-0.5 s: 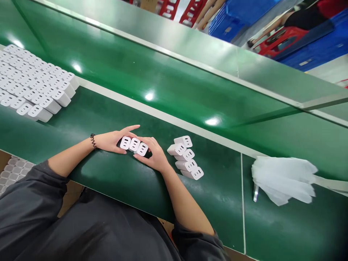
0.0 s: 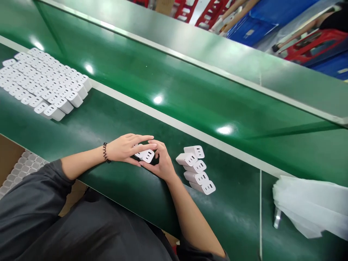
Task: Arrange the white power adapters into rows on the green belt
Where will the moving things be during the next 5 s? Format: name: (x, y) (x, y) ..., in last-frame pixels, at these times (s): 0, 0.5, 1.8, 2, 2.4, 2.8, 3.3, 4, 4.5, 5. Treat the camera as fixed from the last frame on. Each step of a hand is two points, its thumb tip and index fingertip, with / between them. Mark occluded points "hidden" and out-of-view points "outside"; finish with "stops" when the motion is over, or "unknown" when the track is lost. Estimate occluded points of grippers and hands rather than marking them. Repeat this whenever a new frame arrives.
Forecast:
three white power adapters: (144, 154) (143, 155) (78, 118) (77, 119) (70, 118) (70, 118) (70, 119) (61, 123) (55, 120) (54, 120)
left hand: (142, 166)/(156, 147) (144, 164)/(150, 153) (86, 122)/(89, 114) (84, 123)/(88, 116) (65, 124)/(65, 124) (65, 124)/(61, 114) (66, 125)/(67, 111) (61, 123)/(57, 118) (51, 122)/(40, 114) (69, 128)/(47, 119)
right hand: (140, 162)/(150, 142) (146, 164)/(156, 137) (145, 155)/(150, 137) (145, 156)/(149, 138) (144, 155)/(148, 138) (98, 142)/(95, 122) (75, 127)/(74, 114) (72, 134)/(65, 116) (70, 134)/(66, 117) (75, 119)/(71, 103)

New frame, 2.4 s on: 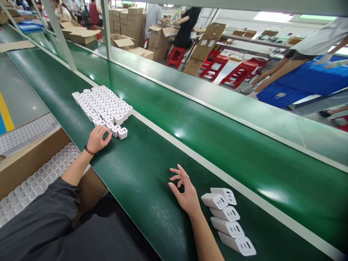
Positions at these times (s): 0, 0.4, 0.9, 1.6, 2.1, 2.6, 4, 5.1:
three white power adapters: (116, 130) (116, 130) (114, 131) (108, 131) (105, 129) (104, 128) stops
white power adapter: hidden hidden hidden hidden hidden hidden (76, 93) (84, 91)
left hand: (112, 133)/(111, 133) (110, 133)/(110, 126) (110, 134)/(115, 125) (108, 131)/(107, 127) (102, 129)/(98, 122) (111, 137)/(100, 126) (95, 110)/(88, 105) (92, 89)/(88, 90)
right hand: (171, 180)/(178, 164) (132, 154)/(134, 138) (115, 137)/(118, 128) (112, 142)/(112, 128) (111, 141)/(113, 128) (117, 132)/(118, 120) (115, 135)/(113, 120) (115, 134)/(114, 120)

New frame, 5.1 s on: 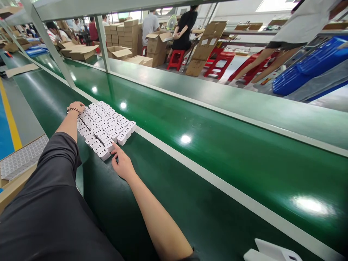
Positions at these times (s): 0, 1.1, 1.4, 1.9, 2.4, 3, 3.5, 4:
white power adapter: (79, 110) (82, 115) (116, 122) (131, 129) stops
left hand: (88, 106)/(85, 108) (88, 113)/(88, 110) (122, 122)/(125, 120) (132, 135)/(135, 132) (96, 137)/(97, 132) (87, 145)/(86, 141) stops
right hand: (115, 158)/(112, 142) (119, 152)/(118, 141) (118, 154)/(119, 139) (120, 153)/(119, 141) (118, 154)/(113, 146) (119, 155)/(110, 147) (123, 151)/(120, 139) (123, 149)/(124, 135)

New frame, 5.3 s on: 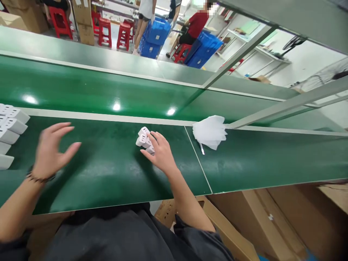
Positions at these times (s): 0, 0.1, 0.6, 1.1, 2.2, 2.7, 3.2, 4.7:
pair of white power adapters: (142, 136) (142, 136) (130, 138) (62, 139) (24, 143) (19, 139) (20, 136) (20, 130)
small bunch of white power adapters: (150, 146) (151, 146) (147, 144) (92, 140) (40, 137) (39, 135) (36, 133) (36, 124)
right hand: (141, 149)/(144, 135) (146, 150)/(150, 136) (144, 147)/(145, 137) (92, 144)/(89, 133) (41, 141)/(39, 131) (42, 136)/(36, 129) (36, 140)/(25, 125) (42, 131)/(38, 116)

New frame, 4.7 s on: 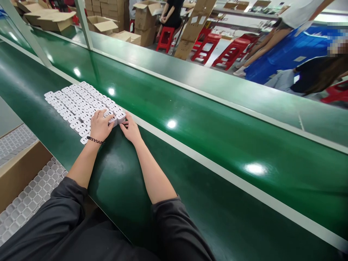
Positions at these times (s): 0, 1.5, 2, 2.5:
right hand: (120, 124)/(124, 111) (194, 258)/(192, 240) outside unknown

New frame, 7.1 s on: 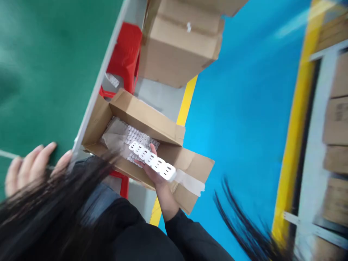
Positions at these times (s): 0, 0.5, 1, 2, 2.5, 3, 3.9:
row of white power adapters: (152, 160) (64, 231) outside outside outside outside outside

